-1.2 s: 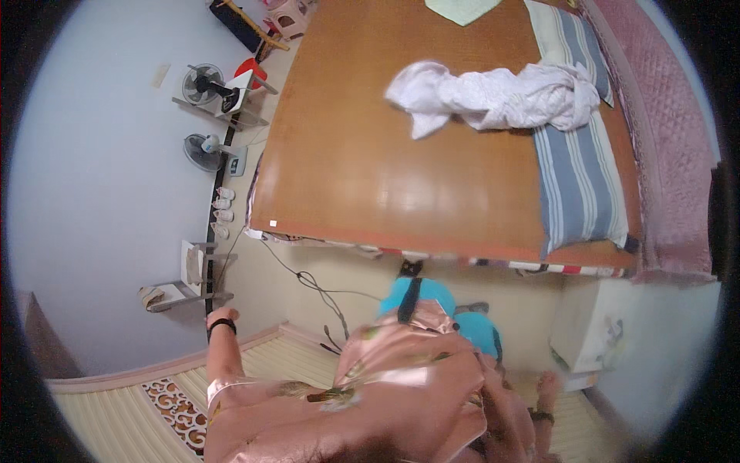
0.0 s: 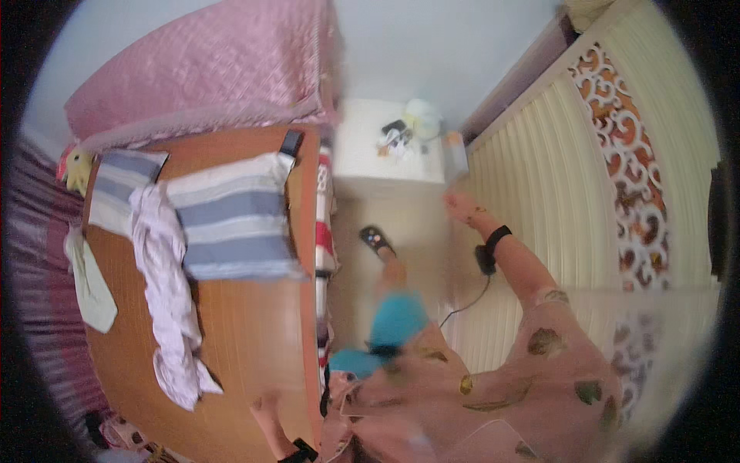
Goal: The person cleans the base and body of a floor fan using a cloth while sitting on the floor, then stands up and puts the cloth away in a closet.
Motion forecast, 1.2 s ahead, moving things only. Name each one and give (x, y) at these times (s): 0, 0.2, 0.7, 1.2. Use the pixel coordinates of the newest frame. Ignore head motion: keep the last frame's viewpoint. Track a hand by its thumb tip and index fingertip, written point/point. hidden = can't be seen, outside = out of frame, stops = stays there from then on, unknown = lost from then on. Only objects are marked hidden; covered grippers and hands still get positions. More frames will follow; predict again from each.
left hand: (264, 385)/(271, 386) (294, 335)/(299, 338) (326, 345)/(324, 350) (340, 378)/(335, 376)
right hand: (446, 202)/(444, 199) (422, 147)/(419, 145) (395, 125)/(393, 124) (383, 123)/(384, 120)

